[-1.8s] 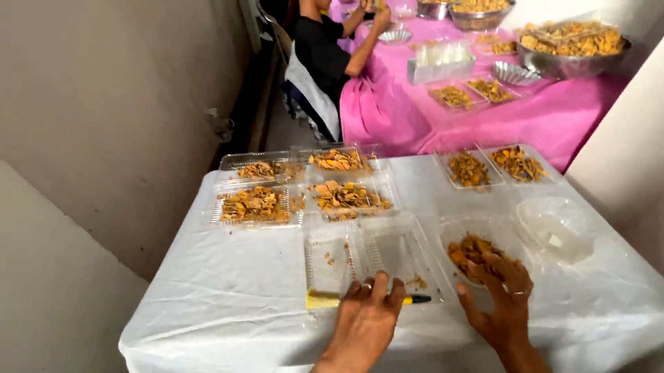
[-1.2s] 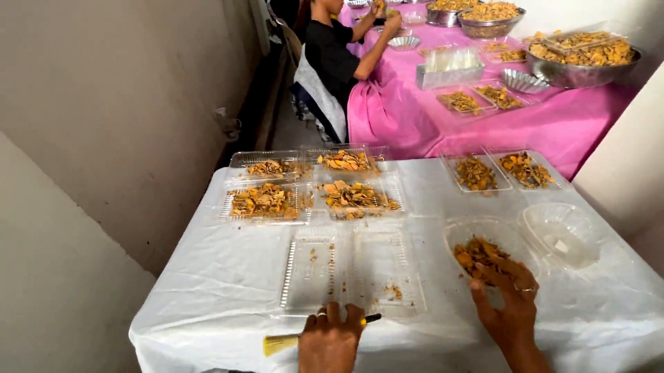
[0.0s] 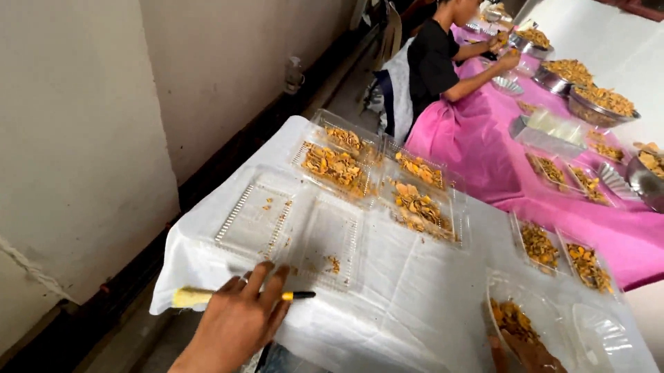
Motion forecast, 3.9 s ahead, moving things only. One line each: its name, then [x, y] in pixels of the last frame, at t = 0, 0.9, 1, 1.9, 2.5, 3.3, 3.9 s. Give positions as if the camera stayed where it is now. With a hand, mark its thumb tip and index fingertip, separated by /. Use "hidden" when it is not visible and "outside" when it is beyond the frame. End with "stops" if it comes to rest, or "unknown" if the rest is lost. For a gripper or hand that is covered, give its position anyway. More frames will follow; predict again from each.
yellow-handled paintbrush: [244, 297] [317, 303] [347, 304] [328, 291] [333, 222] [291, 270] [307, 292]
clear tray of round dried slices: [421, 210] [417, 206] [416, 209] [429, 233] [414, 303] [431, 313] [451, 305]
clear tray of long orange dried slices: hidden hidden hidden hidden [412, 220] [371, 263] [384, 269]
left hand: [288, 298]/[285, 264] [337, 307]/[355, 292] [362, 313]/[380, 292] [344, 298]/[359, 279] [350, 223]/[365, 213] [325, 269]/[334, 259] [345, 290]/[352, 268]
right hand: [493, 337]/[504, 330] [421, 244]/[432, 218] [424, 243]/[428, 220] [452, 273]/[457, 275] [464, 349]/[452, 328] [491, 351]/[473, 314] [502, 363]/[515, 345]

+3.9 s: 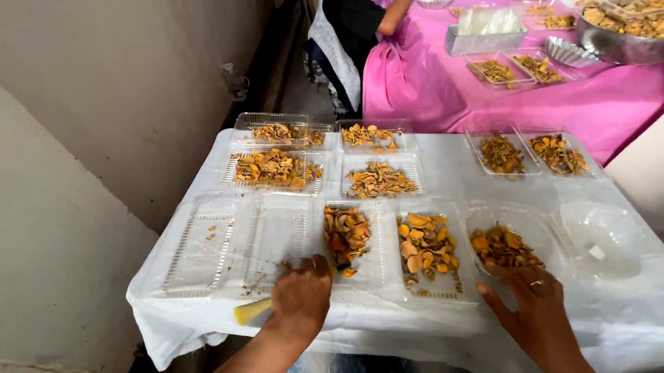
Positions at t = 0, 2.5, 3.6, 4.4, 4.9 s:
yellow-handled paintbrush: [285, 295] [368, 265] stops
round clear hinged container with dried slices: [555, 242] [554, 243] [544, 262] [552, 228] [546, 228]
right hand: [484, 290]/[491, 268] [571, 284]/[568, 254] [544, 260]/[561, 255] [547, 229]/[569, 247] [438, 228]/[414, 214]

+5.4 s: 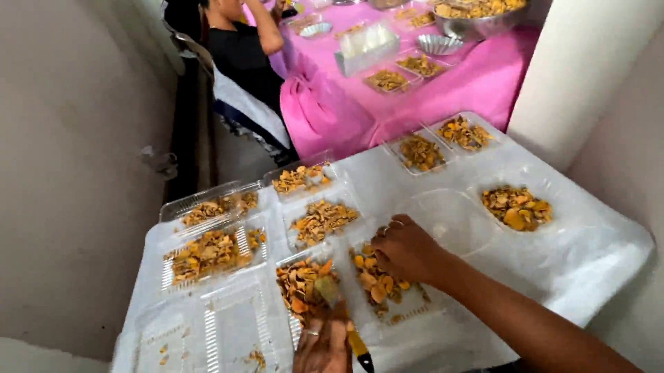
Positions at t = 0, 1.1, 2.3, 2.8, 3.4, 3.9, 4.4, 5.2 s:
yellow-handled paintbrush: [343, 321] [331, 295] [331, 334] [362, 321] [342, 322] [338, 334] [340, 334] [342, 313]
oval dried orange slice: hidden [387, 255] [442, 223] [442, 223] [442, 223] [442, 223] [442, 223] hidden
dried orange slice: hidden hidden [374, 271] [392, 269] [451, 209] hidden hidden hidden
left hand: [352, 335]/[341, 298] [343, 291]/[338, 275] [340, 324]/[336, 308] [375, 316]/[369, 295] [350, 316]/[344, 298] [344, 323]/[340, 307] [348, 323]/[343, 307] [353, 308]/[345, 290]
right hand: [382, 252]/[380, 253] [400, 262]/[391, 254] [376, 269]/[373, 265] [396, 273]/[390, 264] [467, 215]/[464, 213] [395, 299]/[382, 303] [389, 284]/[394, 284] [409, 266]/[394, 252]

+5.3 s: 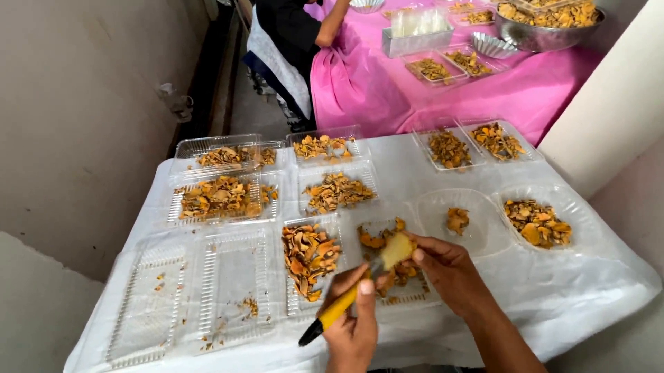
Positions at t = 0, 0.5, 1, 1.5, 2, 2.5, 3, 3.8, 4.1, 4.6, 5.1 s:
yellow-handled paintbrush: [355, 289] [330, 297] [325, 299] [351, 280] [336, 287] [320, 297] [349, 275] [358, 290] [350, 293] [346, 292] [362, 292]
dried orange slice: [408, 245] [454, 214] hidden hidden hidden hidden hidden hidden hidden hidden hidden
dried orange slice: hidden hidden [389, 244] [406, 238] [467, 215] hidden hidden hidden hidden hidden hidden
long dried orange slice: hidden hidden hidden hidden hidden [382, 241] [402, 230] [466, 205] [429, 207] stops
dried orange slice: hidden hidden hidden hidden hidden hidden hidden hidden hidden [389, 248] [404, 230]
left hand: [368, 288]/[368, 268] [342, 291]/[340, 275] [336, 292]/[335, 277] [362, 277]/[360, 263] [350, 283]/[345, 268] [331, 290]/[325, 273] [355, 274]/[356, 258] [368, 285]/[368, 268] [361, 290]/[358, 270] [357, 288]/[353, 269] [372, 285]/[369, 266]
right hand: [413, 255]/[404, 236] [451, 240]/[447, 218] [400, 252]/[403, 256] [417, 246]/[410, 230] [469, 226]/[472, 207] [384, 247]/[398, 253] [408, 252]/[396, 239] [473, 224]/[475, 205] [396, 264]/[395, 251] [398, 258]/[385, 250] [413, 244]/[406, 233]

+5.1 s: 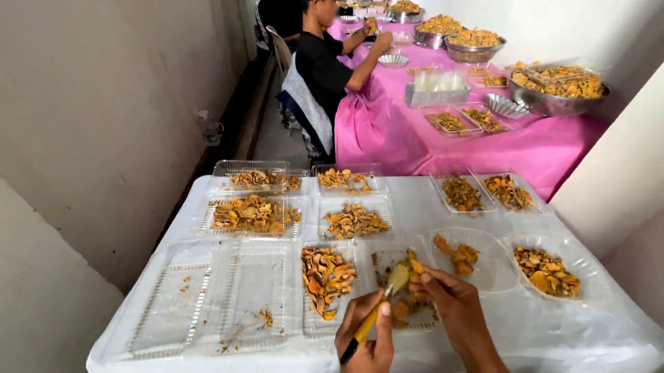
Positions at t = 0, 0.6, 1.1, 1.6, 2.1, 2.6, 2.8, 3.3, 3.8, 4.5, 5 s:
yellow-handled paintbrush: [375, 313] [370, 309] [342, 318] [353, 315] [356, 312] [383, 314] [374, 310] [364, 310] [361, 322] [376, 324] [361, 324]
dried orange slice: hidden hidden hidden [405, 283] [399, 283] [414, 276] [431, 272] hidden hidden hidden hidden
dried orange slice: hidden hidden hidden hidden hidden hidden hidden hidden [403, 278] [460, 261] hidden
left hand: [384, 306]/[381, 290] [379, 305]/[377, 288] [354, 310]/[349, 292] [364, 311]/[361, 296] [368, 309]/[364, 293] [395, 312]/[396, 302] [381, 304]/[380, 294] [375, 308]/[371, 292] [372, 319]/[369, 302] [387, 322]/[383, 304] [372, 319]/[367, 301]
right hand: [423, 277]/[417, 267] [496, 260]/[491, 251] [424, 269]/[418, 275] [404, 279]/[412, 285] [411, 281]/[396, 282] [426, 280]/[427, 260] [447, 283]/[449, 259] [430, 278]/[419, 272] [413, 282]/[407, 278] [459, 266]/[460, 260] [401, 315]/[406, 327]

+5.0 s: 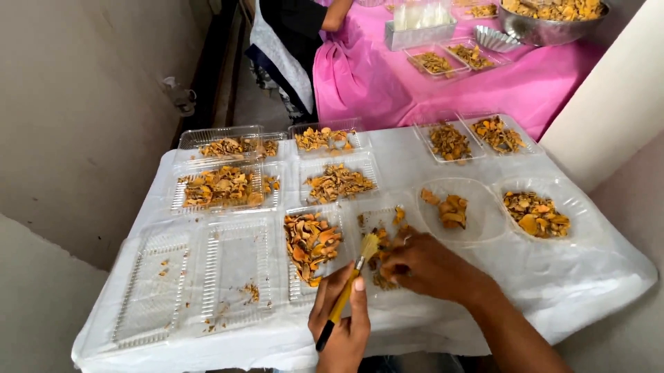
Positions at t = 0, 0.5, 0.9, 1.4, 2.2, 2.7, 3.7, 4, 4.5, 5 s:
yellow-handled paintbrush: [347, 290] [348, 284] [354, 272] [358, 273] [332, 281] [337, 277] [347, 283] [346, 285] [350, 284] [375, 286]
dried orange slice: hidden [384, 252] [395, 237] [443, 209] hidden hidden hidden hidden hidden hidden
dried orange slice: hidden hidden hidden [400, 216] hidden hidden [459, 211] hidden hidden hidden
left hand: [358, 285]/[352, 267] [358, 278]/[352, 262] [360, 264]/[361, 253] [367, 264]/[363, 256] [343, 275]/[338, 260] [349, 272]/[346, 259] [358, 279]/[352, 262] [357, 280]/[352, 265] [362, 281]/[357, 265] [388, 283]/[383, 266]
right hand: [390, 275]/[396, 285] [384, 265]/[383, 264] [403, 244]/[394, 229] [446, 223]/[446, 204] [415, 224]/[405, 217] [414, 219]/[408, 230] [468, 208]/[471, 205] [418, 211]/[412, 210] [417, 230]/[412, 223] [406, 231]/[403, 227]

